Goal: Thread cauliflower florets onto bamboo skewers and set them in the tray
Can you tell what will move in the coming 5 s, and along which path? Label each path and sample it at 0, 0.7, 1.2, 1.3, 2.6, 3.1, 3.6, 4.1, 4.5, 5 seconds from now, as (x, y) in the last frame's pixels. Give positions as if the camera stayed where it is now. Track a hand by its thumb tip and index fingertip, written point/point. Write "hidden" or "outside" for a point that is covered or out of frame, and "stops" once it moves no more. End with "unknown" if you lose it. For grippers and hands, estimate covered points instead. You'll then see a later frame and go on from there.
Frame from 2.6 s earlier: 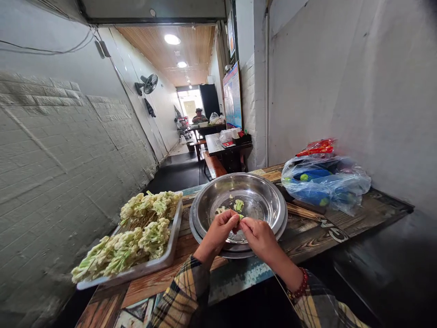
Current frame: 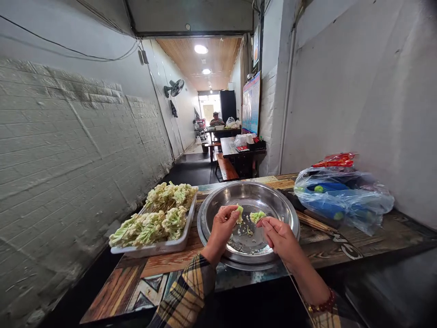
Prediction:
bamboo skewer with cauliflower: (259, 218) (249, 230) (249, 228) (249, 228) (250, 229) (247, 231) (247, 231) (249, 231) stops
left hand: (240, 211)/(240, 209) (240, 216)/(238, 204) (241, 218)/(240, 205) (242, 218)/(241, 211) (235, 211)/(234, 219) (236, 212)/(235, 220) (236, 212)/(235, 220) (238, 215)/(237, 222) (237, 215)/(237, 221) (239, 217)/(238, 225)
right hand: (263, 219)/(257, 228) (252, 233)/(249, 242) (253, 231)/(249, 239) (253, 231)/(249, 239) (253, 233)/(249, 240) (251, 234)/(247, 241) (251, 234)/(247, 241) (253, 234)/(250, 244) stops

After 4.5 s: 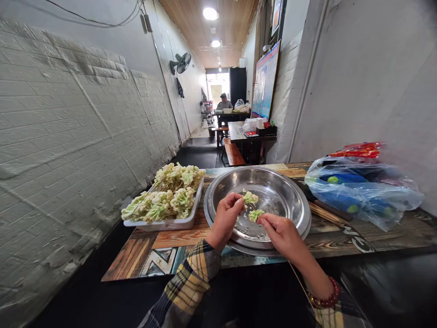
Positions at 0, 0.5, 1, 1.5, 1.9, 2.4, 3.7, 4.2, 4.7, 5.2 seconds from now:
bamboo skewer with cauliflower: (257, 217) (259, 219) (258, 218) (258, 218) (257, 217) (256, 212) (254, 208) (260, 210) (266, 202) (271, 202)
large cauliflower floret: (250, 198) (253, 200) (253, 201) (253, 202) (252, 203) (256, 201) (255, 199) (261, 203) (270, 196) (274, 195)
left hand: (246, 200)/(245, 205) (248, 202)/(247, 209) (250, 203)/(246, 210) (251, 204)/(246, 210) (250, 204)/(245, 210) (251, 202)/(249, 209) (252, 197)/(256, 210) (258, 200)/(260, 216) (239, 187)/(241, 189) (242, 200)/(246, 202)
right hand: (262, 220)/(257, 228) (263, 220)/(259, 229) (263, 221)/(262, 231) (263, 221)/(260, 230) (261, 219)/(259, 229) (259, 214)/(256, 223) (260, 218)/(258, 229) (262, 215)/(259, 226) (271, 209)/(263, 214) (275, 209)/(266, 213)

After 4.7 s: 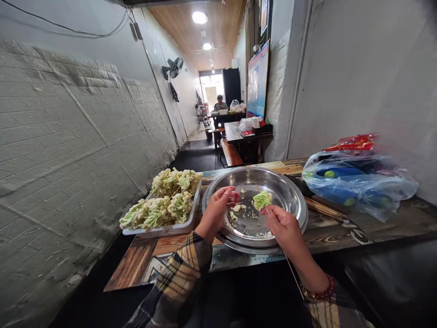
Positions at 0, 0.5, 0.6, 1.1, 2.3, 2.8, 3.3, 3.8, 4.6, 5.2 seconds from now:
bamboo skewer with cauliflower: (262, 203) (266, 203) (265, 203) (266, 202) (258, 207) (250, 212) (248, 214) stops
slender cauliflower floret: (238, 208) (238, 208) (238, 208) (241, 199) (238, 198) (238, 196) (236, 194) (236, 195) (238, 196) (236, 199)
left hand: (234, 190)/(237, 191) (240, 202)/(244, 204) (239, 205)/(243, 208) (241, 201)/(240, 201) (239, 198)/(238, 193) (237, 199)/(235, 191) (232, 197)/(231, 190) (233, 199)/(230, 190) (237, 200)/(236, 190) (235, 200)/(232, 195)
right hand: (266, 209)/(260, 215) (269, 209)/(262, 213) (269, 209)/(261, 213) (271, 209)/(261, 213) (263, 213)/(257, 220) (255, 219)/(253, 229) (253, 221)/(252, 232) (253, 220)/(252, 231) (254, 221)/(254, 232) (254, 224)/(252, 234)

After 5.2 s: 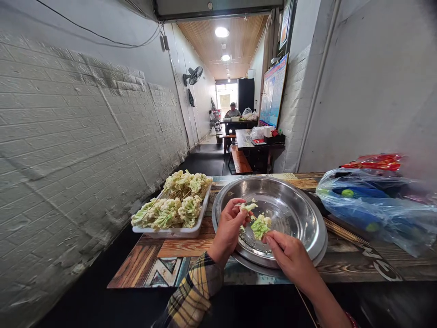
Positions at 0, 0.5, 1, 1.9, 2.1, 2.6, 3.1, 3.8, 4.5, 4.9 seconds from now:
bamboo skewer with cauliflower: (261, 229) (260, 229) (260, 228) (261, 227) (263, 226) (258, 225) (261, 227) (266, 221) (293, 210) (295, 210)
slender cauliflower floret: (248, 208) (248, 208) (247, 207) (253, 214) (256, 214) (251, 212) (257, 218) (257, 213) (288, 197) (289, 197)
left hand: (249, 209)/(246, 203) (252, 211)/(247, 210) (250, 211)/(244, 207) (257, 218)/(252, 217) (252, 212)/(254, 210) (252, 212)/(250, 216) (258, 215)/(254, 223) (261, 215)/(263, 214) (248, 211)/(248, 211) (246, 217)/(245, 215)
right hand: (267, 237)/(264, 248) (267, 237)/(263, 247) (267, 236)/(263, 246) (268, 235)/(265, 246) (269, 234)/(265, 245) (264, 237)/(259, 242) (268, 237)/(262, 245) (271, 231)/(265, 239) (297, 223)/(286, 225) (300, 223)/(288, 227)

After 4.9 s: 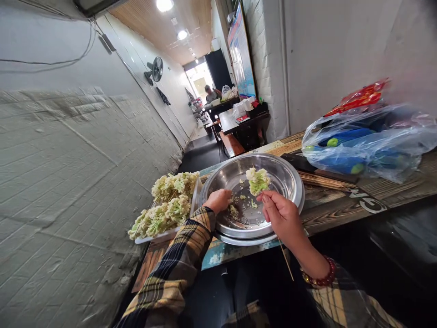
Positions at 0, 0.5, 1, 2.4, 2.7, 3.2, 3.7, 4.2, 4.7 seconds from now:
bamboo skewer with cauliflower: (258, 185) (236, 207) (237, 207) (236, 208) stops
small cauliflower floret: (231, 209) (225, 189) (226, 191) (224, 192) (223, 190) (224, 191) (225, 192) (227, 196) (227, 196)
left hand: (232, 201)/(230, 200) (226, 189)/(225, 183) (221, 194)/(220, 191) (219, 194)/(219, 196) (218, 196)/(216, 200) (220, 196)/(219, 198) (223, 198)/(222, 199) (224, 201)/(223, 202) (225, 199)/(224, 204)
right hand: (262, 196)/(256, 203) (246, 213)/(244, 224) (245, 214)/(244, 223) stops

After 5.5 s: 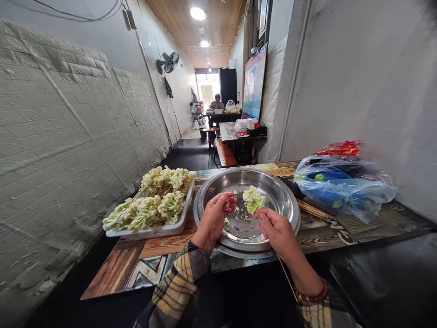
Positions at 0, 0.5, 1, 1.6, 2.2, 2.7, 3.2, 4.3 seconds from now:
bamboo skewer with cauliflower: (255, 203) (262, 199) (261, 199) (254, 205) (243, 214) stops
tiny cauliflower piece: hidden (230, 210) (233, 204) (237, 196) (230, 199) (231, 200) stops
left hand: (228, 195)/(232, 196) (233, 201)/(234, 202) (236, 214)/(239, 215) (236, 197)/(235, 195) (229, 200)/(229, 198) stops
right hand: (259, 213)/(253, 221) (266, 211)/(259, 214) (266, 213)/(259, 216) (261, 216)/(254, 222) (251, 224)/(247, 234) stops

